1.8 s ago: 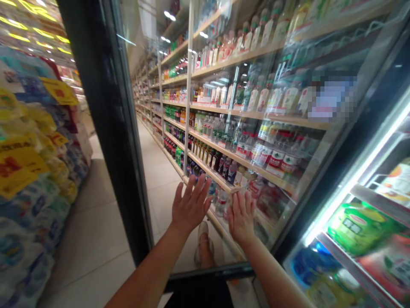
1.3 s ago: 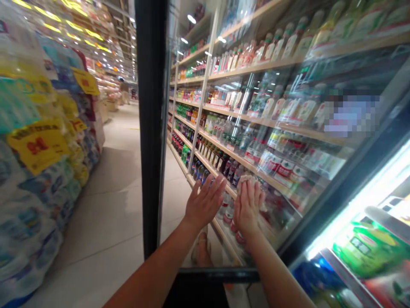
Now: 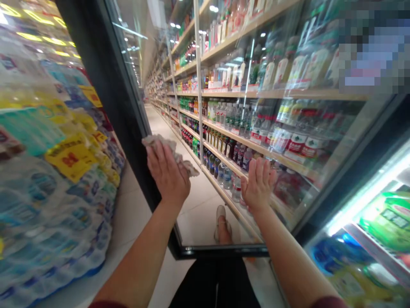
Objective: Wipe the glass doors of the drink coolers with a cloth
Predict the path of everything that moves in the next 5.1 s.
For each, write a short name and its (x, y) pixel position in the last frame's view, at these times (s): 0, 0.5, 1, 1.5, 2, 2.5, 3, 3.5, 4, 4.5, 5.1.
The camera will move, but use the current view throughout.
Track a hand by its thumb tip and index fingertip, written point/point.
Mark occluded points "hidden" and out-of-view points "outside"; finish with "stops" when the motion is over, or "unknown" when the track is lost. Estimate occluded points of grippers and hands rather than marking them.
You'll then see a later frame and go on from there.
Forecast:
beige cleaning cloth: (167, 152) (171, 151) (172, 133) (185, 126) (196, 123) (185, 124) (164, 103) (193, 100) (173, 103) (243, 162) (247, 131)
left hand: (185, 169)/(167, 149) (184, 165)/(172, 146) (193, 150)/(178, 126) (200, 150)/(193, 124) (208, 145)/(206, 119) (199, 144)/(191, 118) (181, 121)/(163, 89) (207, 126)/(204, 94) (191, 127)/(177, 97) (246, 195)/(245, 161) (207, 174)/(207, 160)
right hand: (242, 177)/(251, 161) (242, 178)/(249, 161) (243, 179)/(250, 163) (243, 179)/(253, 165) (243, 179)/(251, 165) (242, 180)/(249, 165) (242, 181)/(248, 166) (243, 181)/(244, 167) (243, 182)/(249, 167) (245, 182)/(258, 165) (244, 148)/(251, 121)

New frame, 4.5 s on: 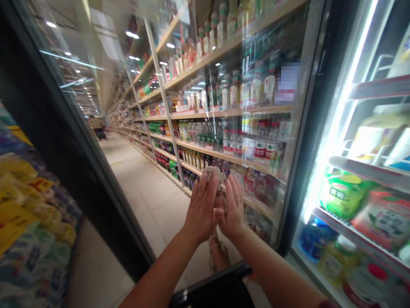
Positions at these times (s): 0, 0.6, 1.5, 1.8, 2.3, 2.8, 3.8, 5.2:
beige cleaning cloth: (213, 180) (211, 151) (282, 167) (282, 175) (240, 176) (210, 179) (247, 183) (208, 161)
left hand: (222, 210)/(215, 179) (185, 199)/(180, 185) (186, 200)/(181, 187) stops
right hand: (221, 198)/(227, 179) (213, 166)/(212, 142) (274, 170)/(289, 161) (275, 174)/(290, 165) (234, 179)/(248, 162) (204, 190)/(209, 171) (240, 191)/(249, 173) (203, 178)/(206, 156)

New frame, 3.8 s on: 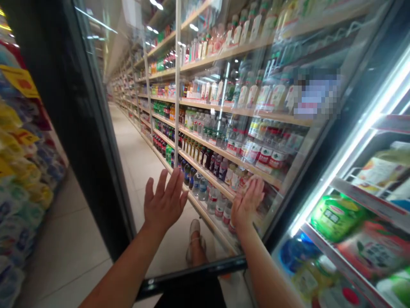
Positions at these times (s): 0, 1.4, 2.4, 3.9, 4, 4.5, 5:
beige cleaning cloth: (251, 187) (221, 156) (287, 167) (214, 134) (232, 137) (284, 165) (294, 150)
right hand: (241, 193)/(256, 178) (211, 172)/(221, 150) (278, 172)/(294, 159) (209, 156)/(209, 129) (224, 157)/(233, 133) (272, 169)/(287, 154) (282, 156)/(298, 142)

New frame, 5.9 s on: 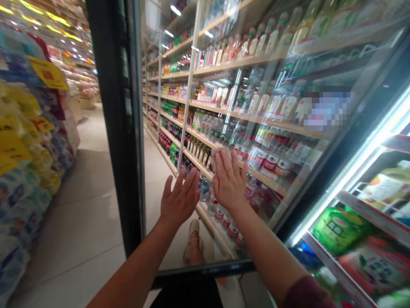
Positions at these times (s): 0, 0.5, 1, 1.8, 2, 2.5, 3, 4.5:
beige cleaning cloth: (222, 158) (276, 178) (304, 183) (231, 152) (208, 182) (265, 190) (291, 193) (194, 187)
left hand: (199, 189)/(199, 174) (198, 188)/(199, 174) (199, 189)/(201, 175) (199, 190)/(200, 175) (198, 191)/(199, 175) (199, 190)/(200, 175) (199, 190)/(200, 175) (195, 195)/(194, 182)
right hand: (217, 176)/(217, 155) (264, 183)/(281, 170) (300, 185)/(315, 176) (220, 170)/(225, 148) (202, 196)/(197, 180) (259, 191)/(273, 177) (288, 191)/(306, 183) (240, 189)/(252, 175)

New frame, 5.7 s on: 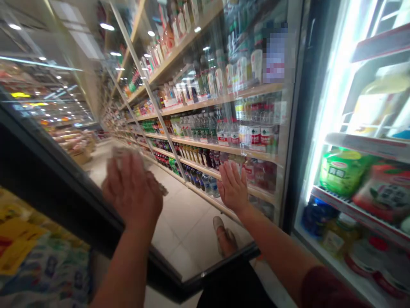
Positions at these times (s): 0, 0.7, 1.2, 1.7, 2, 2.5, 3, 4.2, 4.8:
beige cleaning cloth: (133, 168) (109, 163) (119, 165) (97, 163) (196, 199) (123, 193) (203, 175) (202, 170) (116, 187)
left hand: (162, 183)/(152, 164) (141, 173)/(110, 153) (145, 176)/(120, 155) (127, 173)/(93, 153) (206, 204)/(215, 190) (145, 194)/(115, 180) (207, 187)/(214, 169) (206, 185)/(215, 168) (142, 193)/(115, 178)
right hand: (219, 183)/(218, 167) (220, 184)/(220, 168) (222, 186)/(222, 170) (223, 187)/(223, 173) (224, 188)/(224, 174) (224, 191)/(225, 178) (225, 191)/(226, 178) (226, 192)/(226, 180) (237, 178)/(241, 163)

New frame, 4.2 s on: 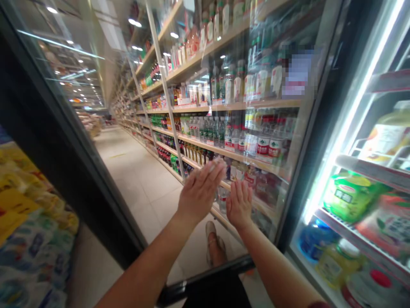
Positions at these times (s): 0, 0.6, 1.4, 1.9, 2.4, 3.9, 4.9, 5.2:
beige cleaning cloth: (213, 170) (130, 173) (120, 172) (187, 151) (137, 169) (221, 227) (181, 193) (198, 146)
left hand: (214, 186)/(227, 170) (152, 183)/(132, 164) (146, 184)/(121, 162) (204, 170)/(203, 148) (158, 180)/(143, 159) (164, 198)/(149, 181) (168, 199)/(155, 186) (169, 200)/(155, 186)
right hand: (230, 197)/(233, 184) (244, 185)/(251, 170) (248, 182)/(254, 167) (247, 182)/(255, 168) (249, 183)/(256, 169) (229, 231)/(215, 227) (179, 207)/(169, 192) (194, 165)/(189, 143)

